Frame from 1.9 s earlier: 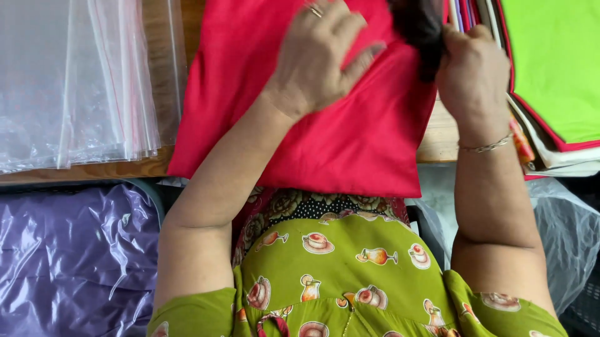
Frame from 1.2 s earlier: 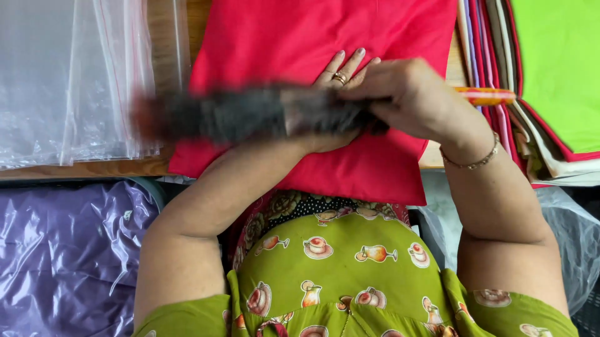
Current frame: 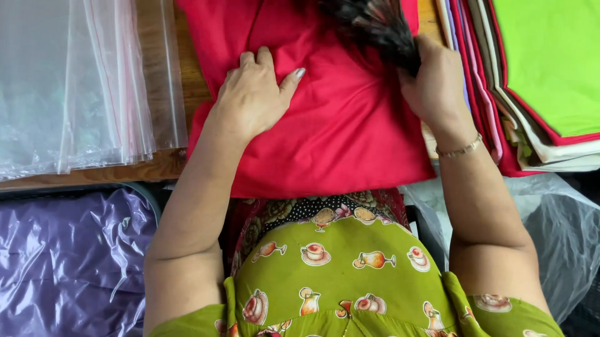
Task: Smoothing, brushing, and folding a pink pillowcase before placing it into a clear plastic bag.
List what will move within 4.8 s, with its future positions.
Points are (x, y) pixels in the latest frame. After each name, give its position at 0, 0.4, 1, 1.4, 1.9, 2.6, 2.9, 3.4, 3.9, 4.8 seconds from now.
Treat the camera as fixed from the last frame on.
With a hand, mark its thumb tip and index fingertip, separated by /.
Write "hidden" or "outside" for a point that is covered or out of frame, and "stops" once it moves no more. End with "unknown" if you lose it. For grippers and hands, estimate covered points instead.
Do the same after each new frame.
pink-red cushion: (309, 89) (311, 88) (314, 82) (313, 84) (331, 67) (331, 64) (342, 99) (331, 106) (322, 97) (322, 94)
feather duster with orange handle: (401, 51) (325, 79) (334, 88) (371, 66) (455, 59) (444, 49) (352, 98) (403, 58) (409, 69) (336, 107)
left hand: (300, 71)/(266, 60) (332, 91)/(320, 48) (329, 88)/(308, 37) (304, 42)/(298, 24) (256, 1)/(233, 3) (307, 76)/(294, 41) (301, 138)/(304, 141) (315, 51)/outside (248, 49)/(221, 25) (306, 87)/(288, 51)
right hand: (406, 69)/(413, 56) (375, 106)/(352, 75) (383, 107)/(362, 77) (409, 95)/(400, 64) (467, 70)/(469, 30) (456, 53)/(447, 29) (383, 100)/(361, 71) (421, 74)/(414, 50) (426, 76)/(418, 41) (375, 116)/(348, 81)

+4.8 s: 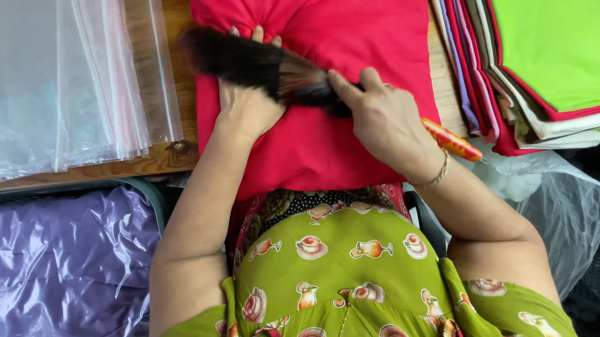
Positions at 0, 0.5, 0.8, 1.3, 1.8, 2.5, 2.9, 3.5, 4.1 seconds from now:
pink-red cushion: (314, 80) (317, 91) (319, 97) (301, 70) (314, 66) (316, 58) (322, 63) (320, 52) (313, 54)
feather duster with orange handle: (328, 92) (414, 38) (387, 65) (378, 25) (380, 48) (416, 33) (307, 71) (398, 28) (393, 28)
right hand: (367, 99)/(339, 64) (417, 47)/(421, 14) (397, 74)/(404, 62) (373, 40)/(386, 8) (409, 55)/(394, 33) (429, 46)/(422, 22) (353, 88)/(327, 55) (415, 32)/outside (406, 25)/(403, 3)

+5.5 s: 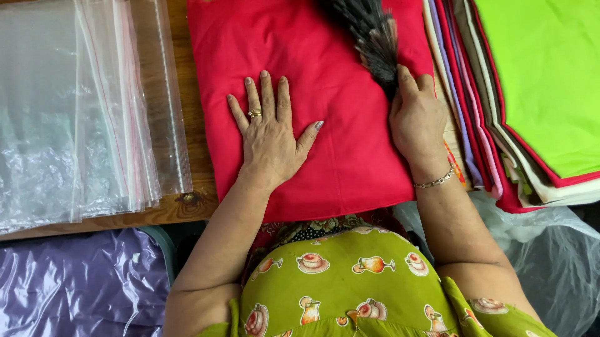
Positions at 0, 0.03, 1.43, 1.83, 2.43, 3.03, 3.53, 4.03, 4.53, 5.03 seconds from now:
feather duster with orange handle: (389, 80) (389, 78) (326, 124) (406, 81) (408, 80) (327, 107) (364, 89) (382, 80) (322, 104) (346, 85)
left hand: (320, 122)/(282, 79) (320, 122)/(282, 79) (321, 128)/(285, 82) (319, 123)/(283, 79) (319, 124)/(283, 81) (312, 126)/(296, 92) (318, 124)/(282, 82) stops
right hand: (399, 93)/(402, 65) (399, 92)/(402, 64) (358, 140)/(338, 113) (421, 91)/(415, 61) (423, 85)/(417, 65) (353, 125)/(339, 101) (387, 111)/(377, 77) (398, 88)/(391, 65) (352, 126)/(338, 94) (370, 99)/(361, 75)

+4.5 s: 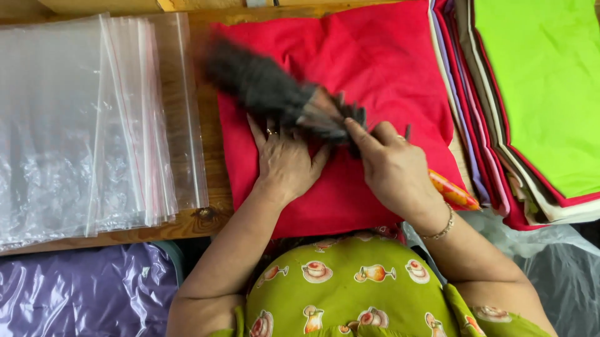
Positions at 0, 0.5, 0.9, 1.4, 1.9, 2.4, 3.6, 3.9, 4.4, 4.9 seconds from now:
pink-red cushion: (336, 120) (334, 116) (329, 117) (331, 117) (328, 121) (326, 116) (327, 133) (326, 130) (323, 126) (319, 123)
feather duster with orange handle: (337, 124) (359, 104) (417, 97) (365, 108) (416, 102) (414, 100) (345, 124) (385, 106) (358, 110) (415, 81)
left hand: (332, 141)/(301, 100) (333, 141)/(299, 101) (333, 141)/(299, 98) (332, 140)/(297, 99) (331, 139)/(297, 97) (332, 138)/(297, 96) (319, 104)/(295, 68) (319, 102)/(289, 68) (315, 104)/(286, 70) (314, 100)/(282, 68)
right hand: (367, 145)/(353, 114) (382, 119)/(373, 95) (435, 108)/(431, 78) (392, 123)/(381, 102) (405, 114)/(432, 86) (414, 123)/(422, 94) (376, 153)/(358, 123) (415, 120)/(402, 96) (389, 128)/(375, 98) (430, 89)/(421, 63)

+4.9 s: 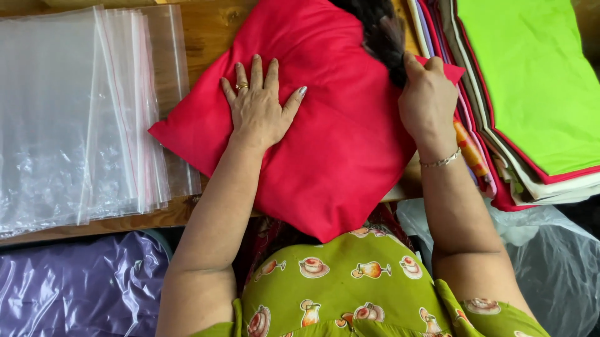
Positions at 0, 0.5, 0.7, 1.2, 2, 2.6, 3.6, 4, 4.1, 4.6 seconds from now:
pink-red cushion: (309, 110) (310, 115) (312, 113) (311, 109) (313, 109) (302, 109) (299, 121) (316, 135) (322, 134) (319, 122)
feather duster with orange handle: (401, 67) (372, 77) (414, 76) (369, 79) (401, 70) (387, 69) (401, 79) (409, 79) (411, 88) (429, 82)
left hand: (303, 86)/(272, 58) (299, 84)/(268, 60) (299, 84)/(268, 59) (298, 82)/(267, 60) (270, 72)/(261, 83) (293, 82)/(272, 51) (299, 87)/(272, 66) (307, 107)/(275, 124) (309, 79)/(280, 69) (321, 86)/(301, 52)
right hand: (416, 74)/(407, 50) (395, 90)/(385, 69) (426, 85)/(423, 60) (391, 95)/(380, 73) (405, 81)/(407, 61) (401, 82)/(399, 59) (411, 82)/(403, 71) (418, 82)/(413, 63) (419, 88)/(410, 67) (436, 86)/(430, 67)

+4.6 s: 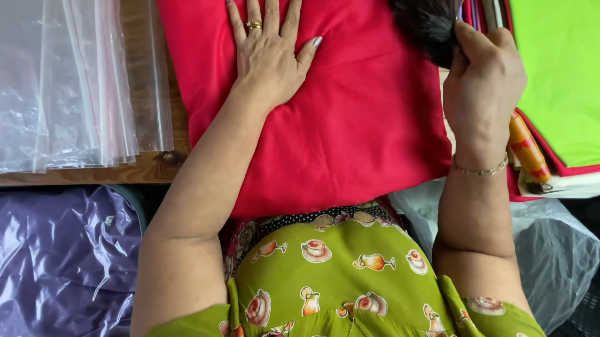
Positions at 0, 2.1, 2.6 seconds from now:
pink-red cushion: (314, 84) hidden (312, 101)
feather duster with orange handle: (448, 47) (438, 76) (438, 75)
right hand: (455, 53)/(452, 27) (445, 90)/(443, 66) (425, 86)/(438, 60)

